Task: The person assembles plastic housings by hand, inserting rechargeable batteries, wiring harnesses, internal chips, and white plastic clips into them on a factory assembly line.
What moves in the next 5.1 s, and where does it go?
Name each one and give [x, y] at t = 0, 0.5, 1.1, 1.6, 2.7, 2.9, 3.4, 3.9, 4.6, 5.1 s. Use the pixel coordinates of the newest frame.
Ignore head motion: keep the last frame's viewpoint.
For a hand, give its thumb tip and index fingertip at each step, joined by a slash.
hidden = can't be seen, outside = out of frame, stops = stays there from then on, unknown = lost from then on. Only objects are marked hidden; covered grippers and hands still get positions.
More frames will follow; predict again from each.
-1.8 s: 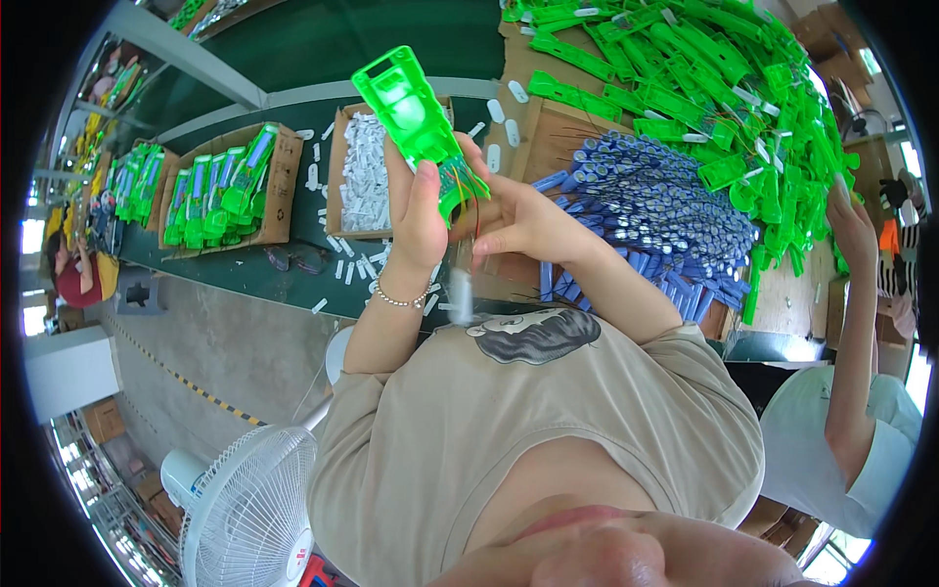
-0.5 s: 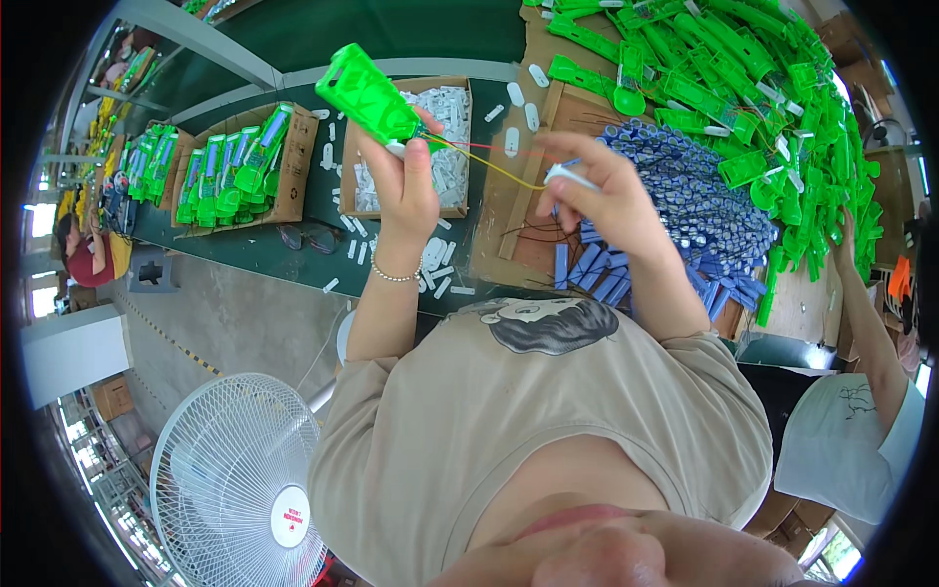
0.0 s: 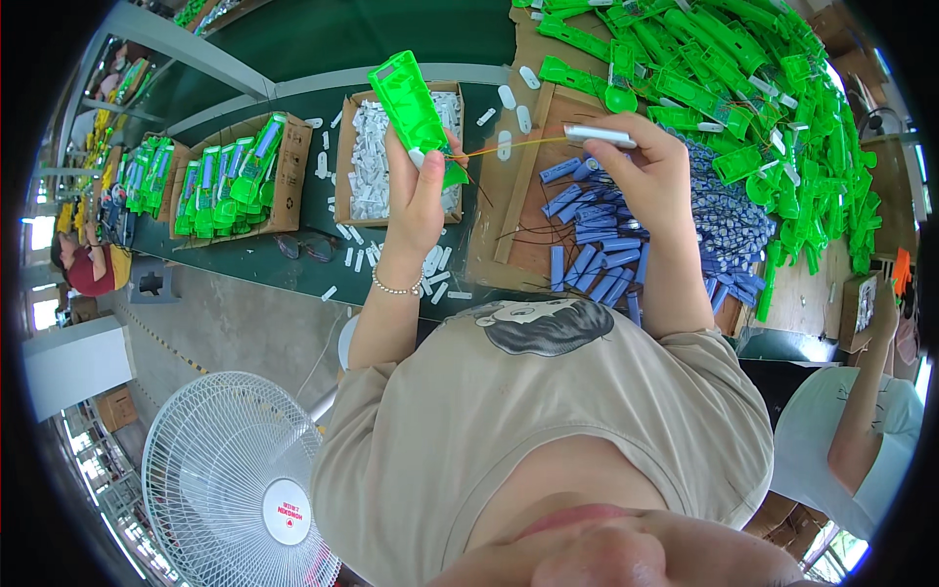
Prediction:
green plastic housing: [415, 114] [416, 115] [509, 154] [547, 184] [547, 167] [534, 150] [509, 149] [499, 155] [511, 171] [520, 170]
blue cylindrical battery: hidden hidden hidden hidden hidden hidden hidden hidden [597, 131] [542, 179]
white wired module: [599, 135] [590, 137] [592, 148] [555, 120] hidden hidden hidden hidden hidden hidden
left hand: [435, 148]/[425, 107] [435, 147]/[425, 109] [499, 181]/[506, 139] [539, 217]/[552, 191] [555, 213]/[536, 148] [541, 197]/[531, 148] [523, 185]/[511, 142] [511, 180]/[510, 151] [519, 202]/[522, 165] [528, 205]/[528, 160]
right hand: [589, 149]/[587, 127] [585, 148]/[584, 121] [597, 158]/[579, 169] [568, 150]/[579, 144] [559, 167]/[559, 126] [550, 174]/[554, 159] [527, 207]/[535, 210] [549, 182]/[555, 169] [598, 134]/[600, 118] [555, 169]/[561, 149]

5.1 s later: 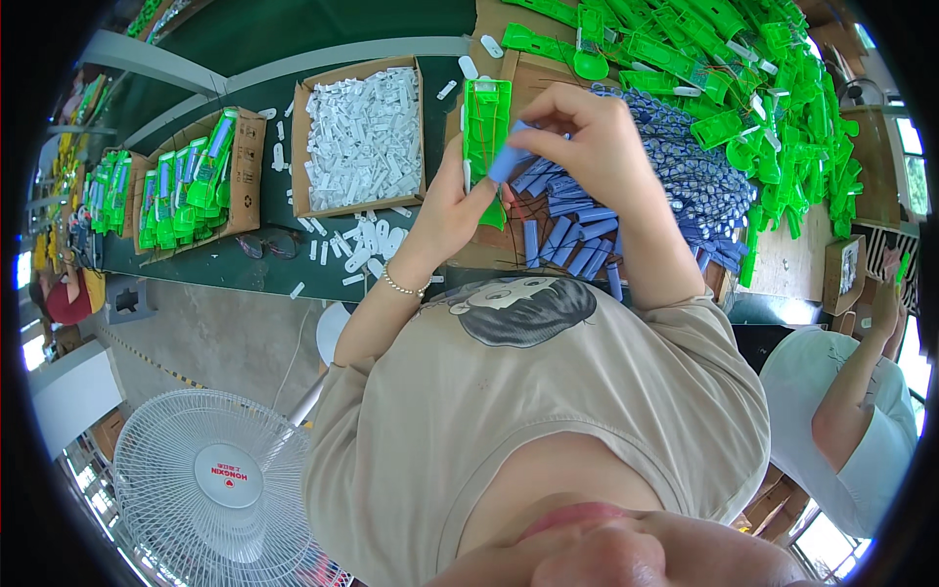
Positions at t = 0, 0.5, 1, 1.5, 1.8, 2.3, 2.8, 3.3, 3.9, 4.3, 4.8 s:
green plastic housing: [486, 144] [482, 153] [378, 198] [317, 216] [309, 203] [321, 153] [391, 152] [446, 165] [174, 137] [138, 210] [156, 195]
blue cylindrical battery: [509, 153] [485, 153] [375, 191] [308, 207] [300, 196] [310, 147] [389, 144] [451, 159] [173, 141] [135, 209] [153, 194]
small white plastic clip: hidden hidden hidden hidden [362, 107] [377, 164] [446, 100] [451, 110] [166, 111] hidden hidden
left hand: [495, 180]/[493, 133] [491, 189]/[486, 137] [390, 207]/[387, 182] [324, 220]/[320, 199] [324, 205]/[313, 184] [362, 159]/[342, 141] [414, 163]/[400, 139] [459, 188]/[455, 156] [201, 141]/[178, 141] [145, 205]/[138, 218] [163, 204]/[157, 210]
right hand: [523, 141]/[529, 119] [488, 120]/[493, 88] [382, 136]/[377, 109] [379, 91]/[378, 89] [367, 114]/[362, 101] [398, 168]/[391, 156] [461, 116]/[460, 125] [467, 119]/[485, 126] [505, 98]/[498, 84] [613, 99]/[604, 90] [621, 107]/[614, 101]

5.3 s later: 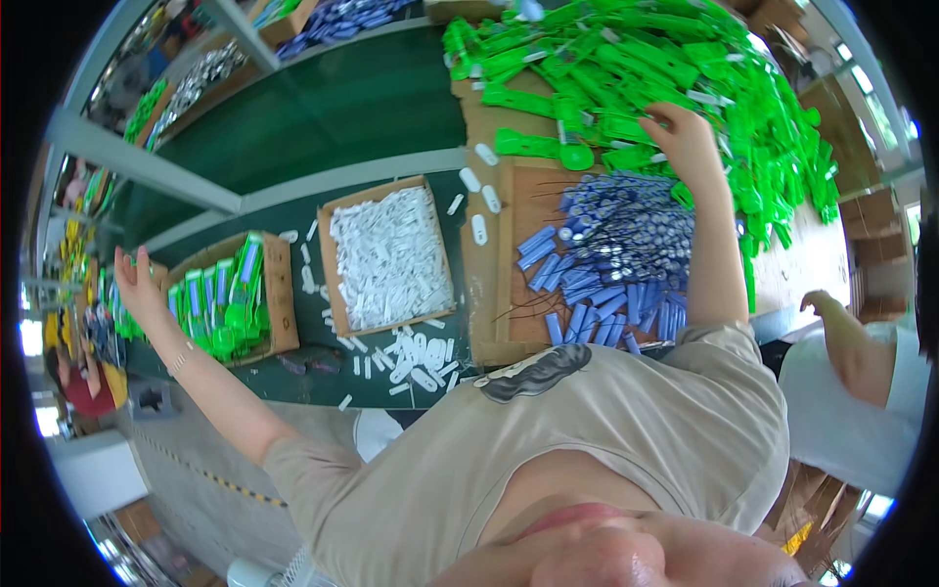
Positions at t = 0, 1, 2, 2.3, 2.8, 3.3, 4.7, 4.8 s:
green plastic housing: hidden [509, 213] [510, 234] [524, 243] [529, 246] [542, 256] [491, 232] [489, 233]
white wired module: hidden hidden [640, 253] [564, 218] [569, 213] [524, 205] hidden hidden
left hand: [154, 255]/[130, 249] [523, 257]/[527, 205] [515, 271]/[507, 224] [524, 281]/[524, 236] [529, 277]/[530, 239] [556, 285]/[528, 235] [505, 259]/[484, 218] [504, 262]/[487, 222]
right hand: [645, 123]/[648, 112] [555, 293]/[511, 212] [645, 257]/[593, 254] [585, 231]/[577, 271] [592, 206]/[582, 244] [548, 246]/[546, 205] [518, 278]/[530, 275] [519, 282]/[530, 277]

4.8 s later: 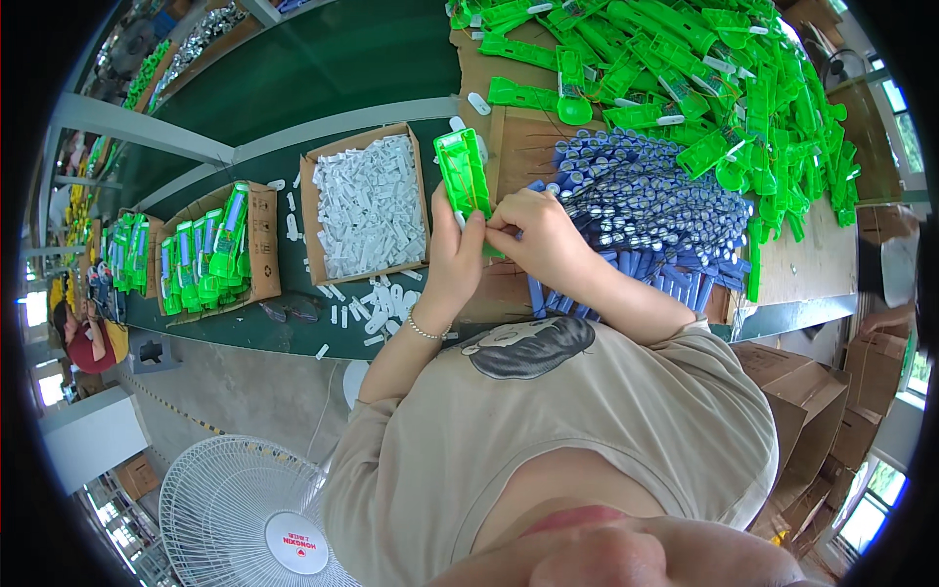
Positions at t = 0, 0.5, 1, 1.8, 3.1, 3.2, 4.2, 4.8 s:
green plastic housing: [464, 182] [466, 188] [478, 188] [456, 227] [363, 248] [368, 244] [443, 237] [468, 267]
blue cylindrical battery: hidden hidden [521, 183] [436, 227] [328, 270] [333, 268] [431, 245] [456, 258]
small white plastic clip: hidden hidden hidden hidden [368, 247] [374, 253] [434, 212] [449, 216]
left hand: [478, 213]/[462, 170] [468, 213]/[468, 175] [487, 224]/[474, 177] [451, 253]/[447, 214] [356, 268]/[326, 248] [361, 267]/[331, 246] [447, 256]/[433, 227] [465, 269]/[462, 236]
right hand: [492, 234]/[505, 230] [567, 153]/[565, 142] [529, 167]/[526, 142] [430, 219]/[430, 172] [378, 247]/[372, 234] [384, 253]/[377, 238] [452, 212]/[443, 199] [448, 219]/[450, 210]

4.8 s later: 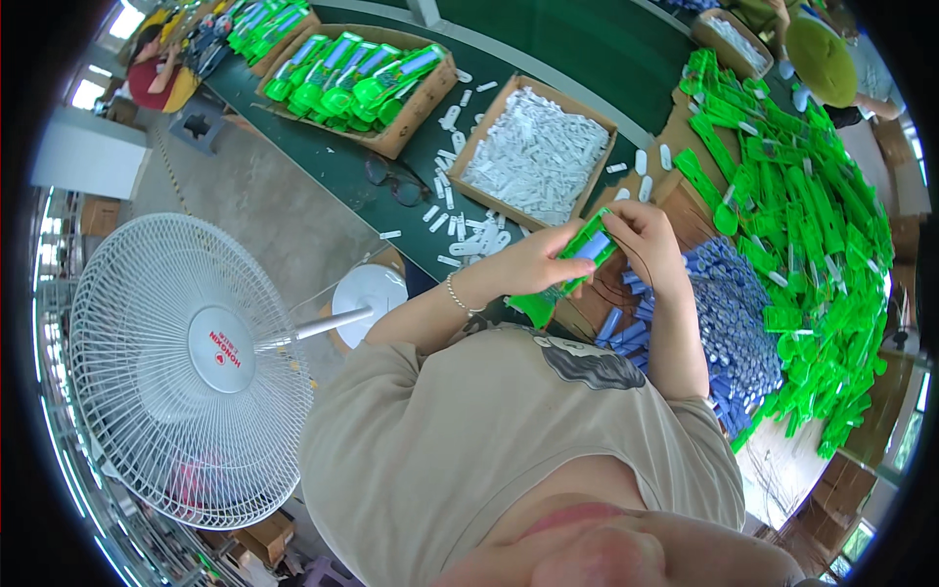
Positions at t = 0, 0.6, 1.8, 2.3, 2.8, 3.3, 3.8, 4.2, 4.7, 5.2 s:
green plastic housing: [572, 264] [572, 220] [303, 63] hidden hidden hidden hidden hidden hidden hidden
green plastic housing: [703, 186] [703, 186] [703, 186] [703, 186] [662, 193] [603, 139] [557, 94] [611, 138] [619, 181] [637, 231]
blue cylindrical battery: [588, 251] [571, 222] hidden hidden hidden hidden hidden hidden hidden hidden
small white plastic clip: [606, 217] [605, 187] hidden hidden hidden hidden hidden hidden hidden hidden
white wired module: hidden hidden hidden hidden hidden hidden [668, 260] [687, 293] [704, 235] [677, 190]
left hand: [593, 265]/[602, 239] [571, 245]/[572, 193] [338, 74]/[323, 55] [583, 294]/[611, 278] [631, 218]/[637, 166] [628, 210]/[631, 145] [601, 159]/[579, 101] [616, 185]/[620, 153] [618, 223]/[631, 188] [622, 270]/[641, 231]
right hand: [606, 218]/[608, 213] [600, 194]/[614, 162] [762, 238]/[785, 217] [739, 212]/[733, 186] [679, 228]/[656, 200] [604, 254]/[628, 191] [653, 251]/[659, 224] [689, 272]/[665, 229] [705, 271]/[667, 256] [677, 229]/[670, 239]

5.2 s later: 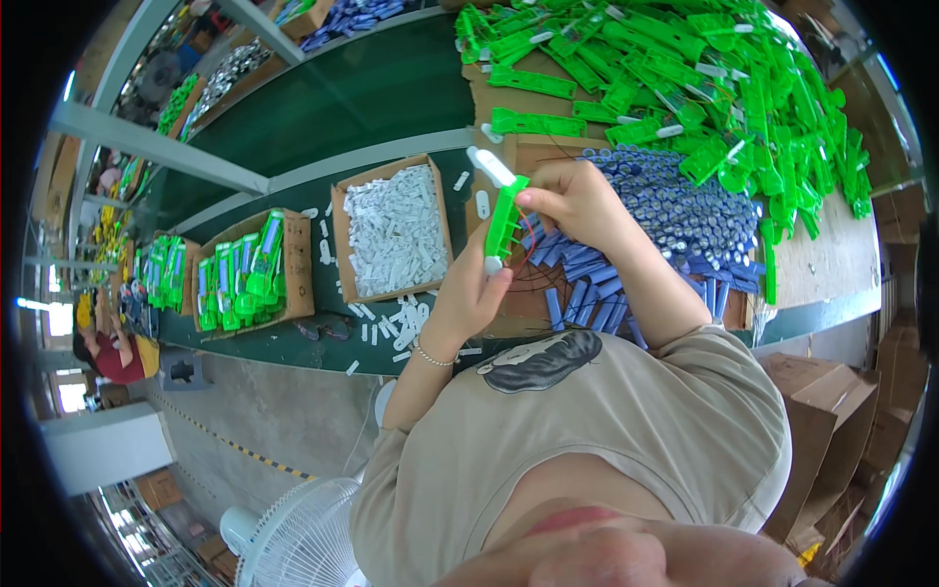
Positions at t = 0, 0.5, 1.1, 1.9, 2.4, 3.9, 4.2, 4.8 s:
green plastic housing: [503, 223] [524, 278] [514, 272] [460, 218] [446, 237] [470, 259] [422, 295] [368, 321]
blue cylindrical battery: hidden hidden hidden hidden hidden [468, 259] [416, 292] [350, 318]
white wired module: [493, 167] [496, 244] [496, 237] hidden hidden hidden hidden hidden
left hand: [510, 268]/[501, 223] [495, 261]/[470, 221] [496, 257]/[483, 217] [479, 255]/[461, 215] [461, 256]/[453, 232] [480, 285]/[463, 243] [428, 309]/[419, 285] [361, 319]/[360, 304]
right hand: [517, 200]/[528, 206] [502, 263]/[494, 193] [491, 250]/[486, 230] [493, 239]/[497, 230] [503, 249]/[502, 237] [466, 241]/[463, 194] [405, 264]/[399, 239] [391, 234]/[381, 231]

